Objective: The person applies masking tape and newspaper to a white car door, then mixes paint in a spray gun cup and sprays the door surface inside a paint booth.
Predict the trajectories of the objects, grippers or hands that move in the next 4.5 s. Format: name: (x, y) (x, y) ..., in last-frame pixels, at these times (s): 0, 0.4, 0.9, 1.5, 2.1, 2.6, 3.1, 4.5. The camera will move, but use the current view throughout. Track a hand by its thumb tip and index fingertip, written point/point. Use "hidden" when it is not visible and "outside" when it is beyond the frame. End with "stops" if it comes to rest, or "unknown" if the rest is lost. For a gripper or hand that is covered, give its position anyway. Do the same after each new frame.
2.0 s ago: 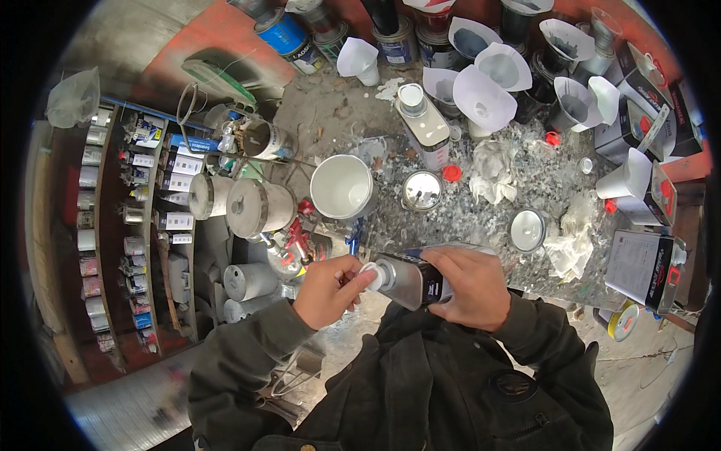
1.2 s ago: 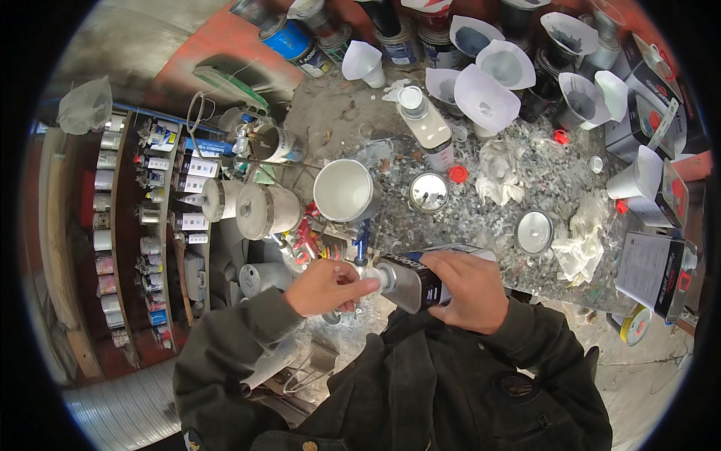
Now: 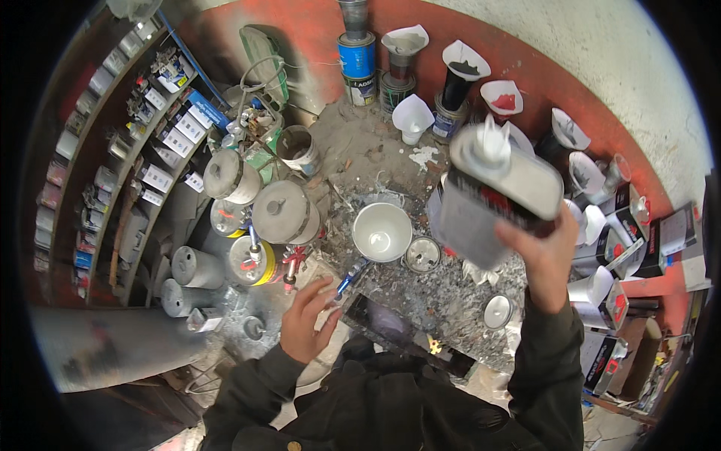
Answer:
rectangular metal can with dark label: (493, 197) (373, 149) (377, 157) stops
white screw cap: (491, 140) (355, 115) (366, 134) stops
blue spray gun with cup: (370, 254) (370, 254) (370, 254) (346, 249) (363, 279) (406, 294) (429, 319) (454, 314)
round gray cup lid: (497, 311) (497, 311) (497, 311) (496, 311) (482, 286) (460, 299) (484, 338) (476, 246)
crumpled white rag: (549, 319) (549, 319) (549, 319) (549, 319) (549, 319) (549, 319) (549, 319) (529, 311)
left hand: (339, 311)/(335, 290) (335, 331)/(327, 309) (338, 311)/(332, 288) (351, 269)/(344, 254) (354, 289)/(348, 277) (381, 312)/(380, 294) (394, 326)/(402, 312) (431, 323)/(425, 326)
right hand: (494, 231)/(514, 183) (375, 155)/(398, 132) (425, 159)/(437, 131) (480, 329)/(518, 305) (476, 316)/(501, 259) (462, 331)/(451, 270) (463, 368)/(478, 312) (509, 306)/(530, 287)

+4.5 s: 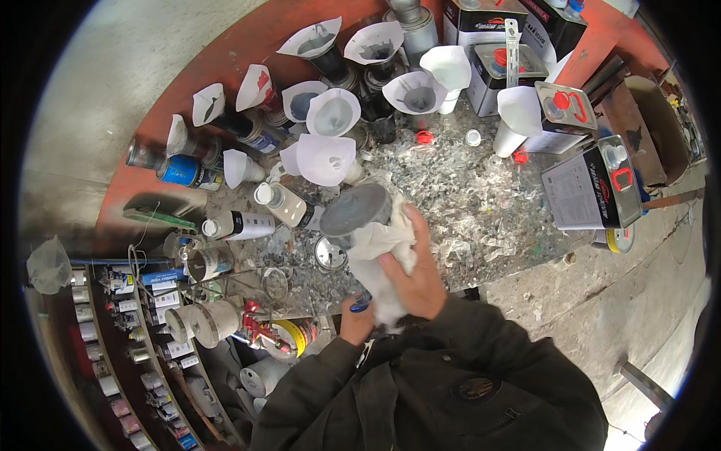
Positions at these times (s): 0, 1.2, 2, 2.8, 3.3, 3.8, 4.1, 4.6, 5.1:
blue spray gun with cup: (359, 295) (385, 442) outside outside hidden hidden hidden hidden hidden
round gray cup lid: (356, 209) outside outside outside outside hidden hidden hidden hidden
left hand: (378, 301)/(377, 307) outside/(404, 437) outside outside unknown
right hand: (393, 251)/(407, 208) (348, 364)/(325, 353) outside outside outside unknown

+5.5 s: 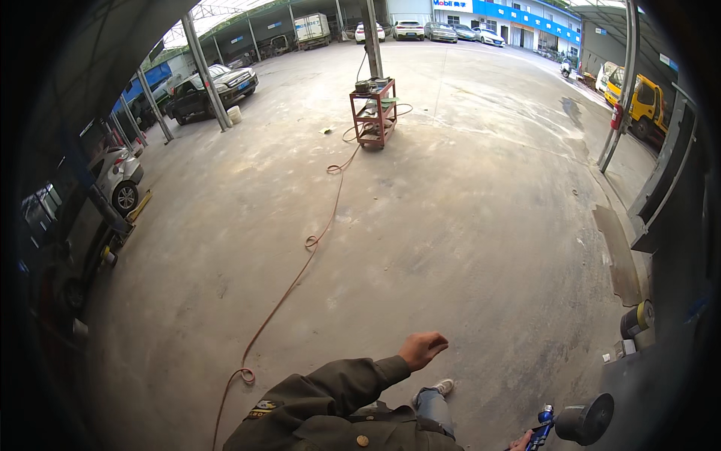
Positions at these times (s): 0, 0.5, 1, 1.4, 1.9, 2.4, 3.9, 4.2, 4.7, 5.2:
blue spray gun with cup: (550, 423) (598, 248) (606, 208) (611, 175) (625, 170) (644, 189) (693, 204) (698, 201) (704, 210) (706, 238)
round gray cup lid: (599, 417) (629, 228) (627, 195) (626, 172) (638, 172) (655, 191) (695, 205) (699, 203) (705, 212) (706, 239)
left hand: (445, 347)/(444, 345) (414, 304)/(408, 313) (516, 179)/(514, 179) (511, 198)/(506, 198) (554, 161)/(552, 161) (592, 168)/(589, 170) (662, 195)/(660, 195) (662, 191)/(661, 189) (684, 202)/(684, 202) (689, 221)/(689, 221)
right hand: (530, 432)/(532, 429) (591, 267)/(589, 266) (599, 215)/(599, 216) (607, 175)/(608, 177) (621, 169)/(621, 170) (640, 187)/(641, 189) (692, 200)/(691, 204) (697, 198)/(697, 201) (704, 208)/(704, 212) (706, 236)/(706, 239)

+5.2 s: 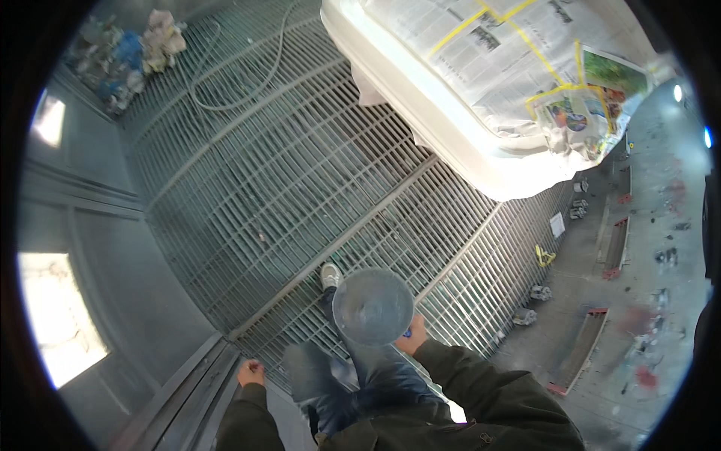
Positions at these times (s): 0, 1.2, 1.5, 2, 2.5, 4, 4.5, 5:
blue spray gun with cup: (385, 320) (359, 306) (354, 304) (380, 342) (429, 426) hidden hidden hidden
round gray cup lid: (373, 307) (356, 301) (345, 300) (367, 332) (413, 425) hidden hidden hidden
gray air hose: (220, 108) (244, 205) (222, 193) (219, 182) (239, 333) outside outside (348, 450)
left hand: (259, 366)/(255, 363) (245, 243)/(241, 240) (218, 255)/(216, 252) (242, 358)/(237, 363) (296, 437)/(292, 438) outside outside outside
right hand: (390, 331)/(387, 315) (361, 309)/(366, 295) (363, 311)/(368, 284) (387, 349)/(396, 327) (434, 429)/(443, 413) unknown

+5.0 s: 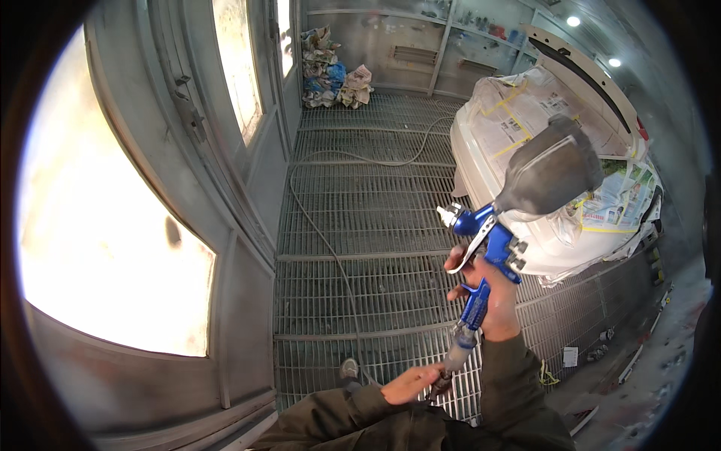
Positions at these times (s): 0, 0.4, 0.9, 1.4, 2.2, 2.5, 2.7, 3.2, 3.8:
blue spray gun with cup: (490, 220) (462, 242) (457, 251) (450, 252) (447, 252) (446, 251) (446, 254) (432, 254) (419, 250)
round gray cup lid: (575, 147) (535, 171) (526, 173) (510, 175) (502, 175) (504, 177) (503, 178) (488, 177) (461, 172)
gray air hose: (336, 262) (332, 264) (327, 265) (346, 269) (350, 256) (350, 252) (354, 253) (353, 257) (370, 207)
left hand: (435, 367)/(455, 356) (431, 339)/(442, 343) (440, 347)/(442, 340) (435, 341)/(441, 339) (431, 341)/(442, 340) (430, 342)/(440, 340) (443, 346)/(449, 334) (442, 340)/(442, 323) (434, 336)/(431, 331)
right hand: (482, 258)/(466, 242) (445, 283)/(436, 269) (447, 284)/(437, 277) (439, 284)/(433, 273) (436, 284)/(428, 272) (435, 283)/(428, 280) (435, 285)/(428, 277) (454, 283)/(462, 283) (453, 275)/(463, 275)

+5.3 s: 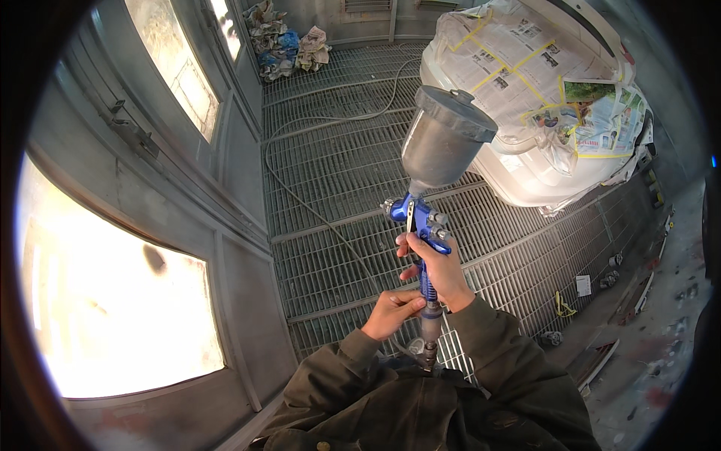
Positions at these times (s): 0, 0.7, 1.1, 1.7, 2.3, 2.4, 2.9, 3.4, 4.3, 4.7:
blue spray gun with cup: (417, 207) (424, 205) (435, 207) (451, 213) (580, 264) (598, 279) (643, 275) (665, 268) (658, 233) (643, 220)
round gray cup lid: (457, 110) (468, 111) (490, 122) (506, 135) (622, 232) (643, 265) (675, 284) (688, 274) (673, 230) (659, 220)
gray air hose: (327, 223) (338, 222) (281, 243) (378, 243) (495, 240) (510, 247) (546, 235) (574, 290) (612, 265) (605, 234)
left hand: (422, 300)/(431, 297) (426, 297)/(432, 295) (440, 291)/(444, 289) (460, 285)/(454, 275) (558, 331)/(555, 313) (573, 337)/(572, 318) (569, 332)/(565, 319) (487, 312)/(478, 311) (560, 302)/(552, 310) (566, 266)/(562, 273)
right hand: (410, 235)/(402, 237) (418, 233)/(408, 234) (430, 223)/(420, 224) (472, 238)/(473, 230) (589, 292)/(588, 282) (596, 297)/(590, 284) (632, 282)/(635, 271) (658, 269)/(660, 266) (657, 235)/(654, 234) (641, 221)/(639, 220)

